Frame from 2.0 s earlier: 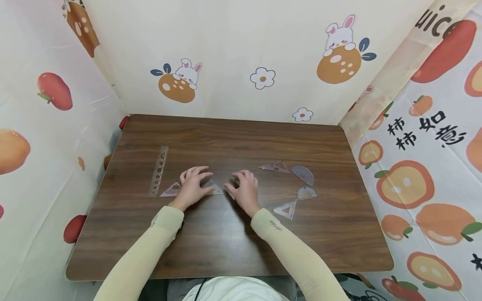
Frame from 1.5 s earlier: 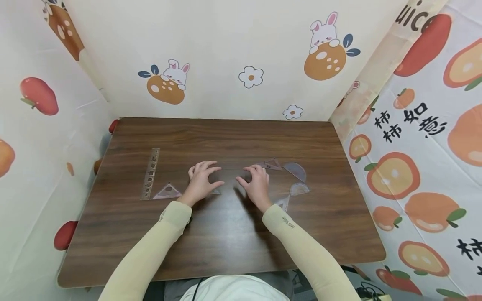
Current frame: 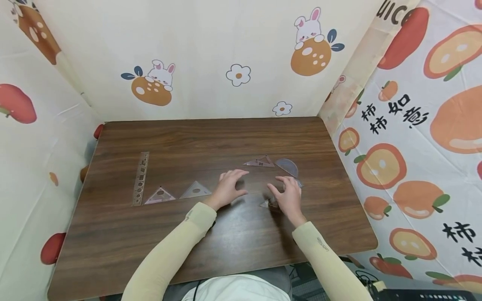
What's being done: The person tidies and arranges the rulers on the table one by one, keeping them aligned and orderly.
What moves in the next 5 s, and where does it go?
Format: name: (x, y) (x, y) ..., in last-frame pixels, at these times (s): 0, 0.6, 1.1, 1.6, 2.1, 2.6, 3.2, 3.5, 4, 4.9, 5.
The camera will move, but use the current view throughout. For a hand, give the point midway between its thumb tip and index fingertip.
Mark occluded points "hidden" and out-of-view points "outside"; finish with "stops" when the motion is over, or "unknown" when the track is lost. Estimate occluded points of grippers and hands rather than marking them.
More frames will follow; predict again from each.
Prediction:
clear triangle ruler: (268, 203) (270, 203) (268, 202) (268, 202) (272, 202) (271, 204) (266, 202) (266, 201) (265, 202) (263, 196) (261, 192)
left hand: (248, 183) (253, 189) (253, 193) (255, 195) (264, 194) (268, 196) (263, 197) (261, 198) (262, 203) (259, 197) (257, 195)
right hand: (273, 183) (279, 188) (271, 188) (269, 194) (276, 206) (277, 205) (275, 202) (271, 205) (269, 206) (266, 197) (265, 195)

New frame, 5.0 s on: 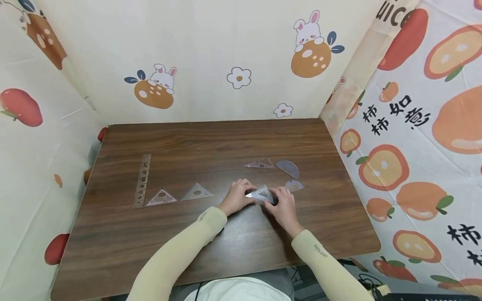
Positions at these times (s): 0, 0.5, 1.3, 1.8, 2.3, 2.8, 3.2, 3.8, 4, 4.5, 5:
clear triangle ruler: (262, 194) (242, 183) (225, 180) (224, 186) (223, 187) (222, 188) (222, 189) (237, 187) stops
left hand: (258, 196) (243, 185) (229, 184) (227, 190) (226, 191) (225, 191) (222, 182) (226, 178) (230, 175) (241, 171) (246, 169)
right hand: (266, 196) (251, 184) (237, 182) (234, 187) (234, 189) (233, 189) (235, 188) (242, 184) (249, 180) (262, 175) (269, 169)

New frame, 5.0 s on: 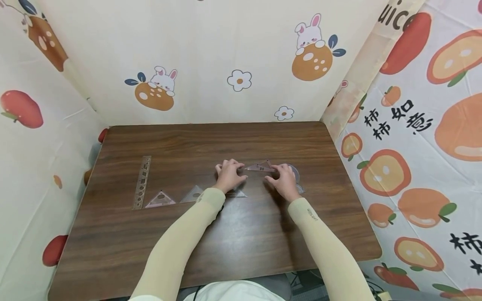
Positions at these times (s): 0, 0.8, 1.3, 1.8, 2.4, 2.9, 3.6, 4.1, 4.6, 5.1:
long pink triangle ruler: (261, 168) (261, 167) (262, 170) (262, 172) (268, 175) (272, 185) (272, 189) stops
left hand: (246, 172) (247, 170) (249, 173) (250, 174) (257, 179) (258, 188) (261, 193) stops
right hand: (269, 173) (272, 171) (269, 171) (269, 173) (276, 176) (278, 188) (280, 192) stops

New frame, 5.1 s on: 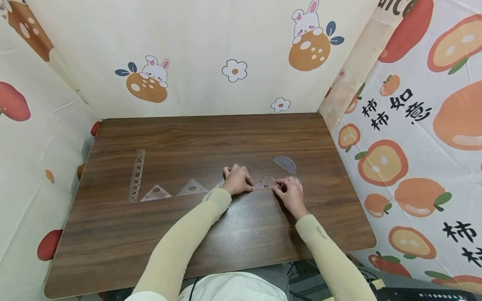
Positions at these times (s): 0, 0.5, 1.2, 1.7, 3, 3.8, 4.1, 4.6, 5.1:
left hand: (254, 188) (253, 188) (258, 184) (271, 179) (286, 183) stops
right hand: (275, 187) (274, 186) (279, 182) (293, 178) (300, 182) stops

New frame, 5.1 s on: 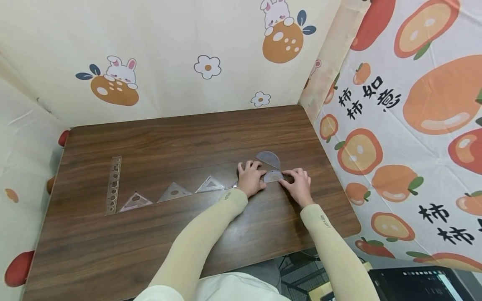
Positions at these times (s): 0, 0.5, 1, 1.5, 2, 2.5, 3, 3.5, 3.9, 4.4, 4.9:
purple protractor: (270, 159) (270, 159) (270, 159) (269, 159) (269, 159) (268, 159) (274, 156) (289, 160) (295, 167) (297, 173) (299, 173)
left hand: (266, 178) (267, 178) (265, 167) (259, 159) (260, 158) (263, 158) (270, 155) (284, 161) (291, 169) (293, 175) (292, 177)
right hand: (281, 177) (281, 177) (281, 169) (280, 165) (276, 164) (274, 163) (282, 159) (297, 162) (303, 170) (306, 173) (306, 173)

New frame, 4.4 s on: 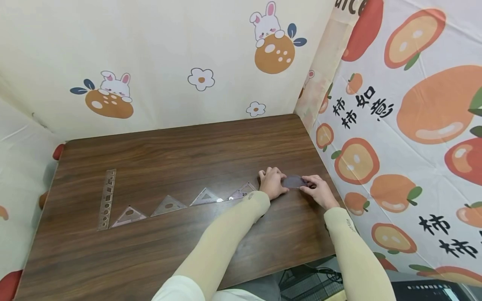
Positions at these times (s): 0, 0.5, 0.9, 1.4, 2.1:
left hand: (289, 184) (288, 187) (287, 187) (284, 185) (268, 170)
right hand: (302, 183) (303, 183) (303, 183) (301, 183) (295, 172)

